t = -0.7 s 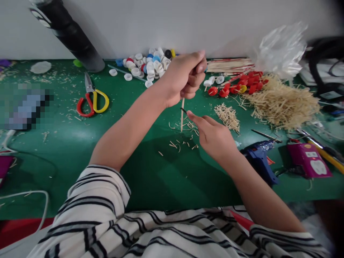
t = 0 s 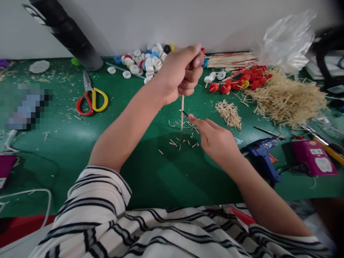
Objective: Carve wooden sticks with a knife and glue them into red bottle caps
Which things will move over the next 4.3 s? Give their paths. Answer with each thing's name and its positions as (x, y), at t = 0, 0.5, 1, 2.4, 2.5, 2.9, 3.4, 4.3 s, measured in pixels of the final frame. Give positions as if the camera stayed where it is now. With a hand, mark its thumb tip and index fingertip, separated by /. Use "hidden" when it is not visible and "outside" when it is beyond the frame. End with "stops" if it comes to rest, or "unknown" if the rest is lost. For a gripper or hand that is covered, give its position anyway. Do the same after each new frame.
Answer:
small dark carving knife: (187, 115) (182, 129) (185, 109) (185, 112) (185, 112) (187, 115) (189, 116) (194, 113)
left hand: (199, 45)/(193, 65) (204, 44)/(195, 66) (182, 35)/(192, 49) (200, 46)/(194, 65) (200, 46)/(196, 65) (209, 44)/(202, 68) (216, 46)/(204, 69) (203, 46)/(198, 62)
right hand: (203, 130)/(189, 117) (199, 136)/(183, 126) (203, 123)/(187, 110) (202, 124)/(187, 113) (202, 125)/(187, 115) (202, 126)/(190, 117) (194, 119)/(192, 116) (195, 117)/(198, 118)

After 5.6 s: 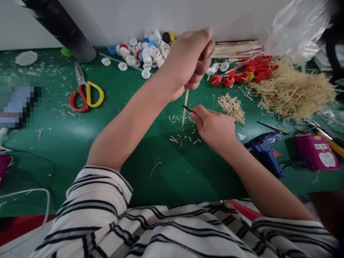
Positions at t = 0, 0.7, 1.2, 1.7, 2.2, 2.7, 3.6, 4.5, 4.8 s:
small dark carving knife: (190, 110) (189, 112) (189, 115) (186, 116) (187, 116) (187, 117) (188, 121) (187, 116) (189, 119)
left hand: (216, 29)/(204, 54) (216, 31)/(202, 53) (209, 32)/(201, 53) (218, 36)/(197, 49) (204, 32)/(196, 53) (210, 33)/(197, 53) (204, 33)/(193, 53) (210, 37)/(197, 54) (206, 34)/(197, 53)
right hand: (192, 113)/(195, 115) (191, 115)/(193, 118) (192, 121)/(193, 122) (188, 119)/(191, 121) (192, 120)/(194, 122) (191, 120)/(195, 123) (192, 124)/(193, 124) (190, 119)/(192, 121) (192, 124)/(194, 125)

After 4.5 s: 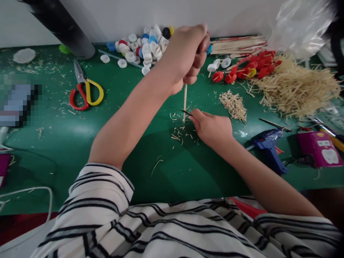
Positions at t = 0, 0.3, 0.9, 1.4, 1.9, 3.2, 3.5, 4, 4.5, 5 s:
small dark carving knife: (189, 113) (190, 117) (191, 103) (192, 102) (192, 105) (191, 109) (191, 112) (190, 122) (192, 102) (187, 115)
left hand: (213, 30)/(200, 48) (209, 27)/(199, 47) (216, 27)/(206, 47) (221, 21)/(210, 49) (228, 29)/(211, 52) (228, 24)/(202, 49) (218, 24)/(200, 47) (213, 26)/(197, 49) (229, 23)/(208, 50) (220, 26)/(205, 50)
right hand: (191, 116)/(193, 118) (193, 122)/(195, 123) (193, 105)/(196, 109) (193, 105)/(197, 109) (194, 108)/(198, 111) (193, 111)/(197, 114) (193, 118)/(197, 120) (195, 124)/(200, 126) (194, 105)/(198, 110) (189, 118)/(195, 120)

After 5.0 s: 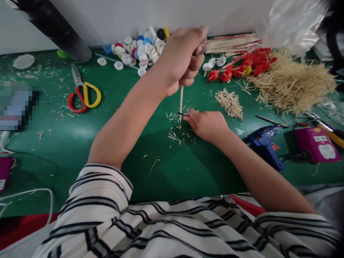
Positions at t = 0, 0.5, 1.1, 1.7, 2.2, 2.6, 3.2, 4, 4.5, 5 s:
small dark carving knife: (184, 115) (186, 121) (189, 104) (188, 111) (188, 119) (188, 114) (184, 111) (188, 115) stops
left hand: (210, 27)/(195, 51) (204, 29)/(190, 45) (208, 33)/(197, 50) (200, 30)/(195, 50) (205, 31)/(191, 48) (204, 34)/(191, 49) (205, 34)/(195, 50) (209, 34)/(192, 51) (204, 34)/(192, 51) (209, 33)/(192, 51)
right hand: (186, 117)/(192, 119) (189, 123)/(195, 124) (190, 107)/(195, 112) (190, 116)/(196, 119) (191, 122)/(197, 124) (190, 116)/(196, 120) (186, 115)/(193, 118) (190, 118)/(196, 121) (191, 118)/(197, 121) (187, 118)/(194, 121)

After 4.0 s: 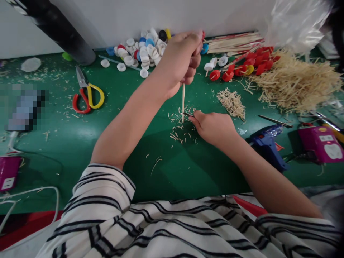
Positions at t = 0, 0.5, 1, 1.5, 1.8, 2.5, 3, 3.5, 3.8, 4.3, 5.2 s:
small dark carving knife: (189, 115) (190, 115) (187, 116) (189, 120) (186, 115) (189, 122) (194, 107) (188, 104) (187, 112) (188, 118) (186, 117)
left hand: (210, 34)/(193, 51) (205, 34)/(192, 51) (210, 33)/(193, 51) (200, 33)/(187, 47) (208, 36)/(196, 52) (206, 34)/(192, 53) (205, 32)/(198, 53) (201, 36)/(194, 53) (203, 35)/(194, 53) (199, 33)/(193, 53) (204, 36)/(193, 57)
right hand: (191, 118)/(197, 121) (192, 118)/(198, 121) (189, 118)/(196, 121) (193, 123)/(199, 125) (189, 117)/(195, 121) (193, 124)/(199, 127) (198, 113)/(194, 106) (196, 111)/(190, 109) (196, 118)/(190, 115) (199, 123)/(190, 118) (200, 120)/(190, 117)

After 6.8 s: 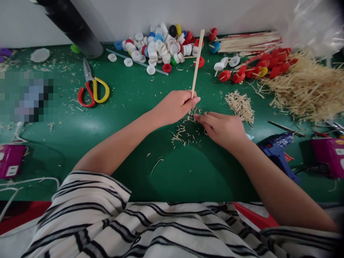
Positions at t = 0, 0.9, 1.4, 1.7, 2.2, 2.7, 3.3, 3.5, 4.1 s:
right hand: (200, 119)/(198, 121) (203, 125)/(196, 122) (203, 122)/(195, 120) (205, 124)/(197, 122) (201, 121)/(195, 119) (203, 125)/(199, 124) stops

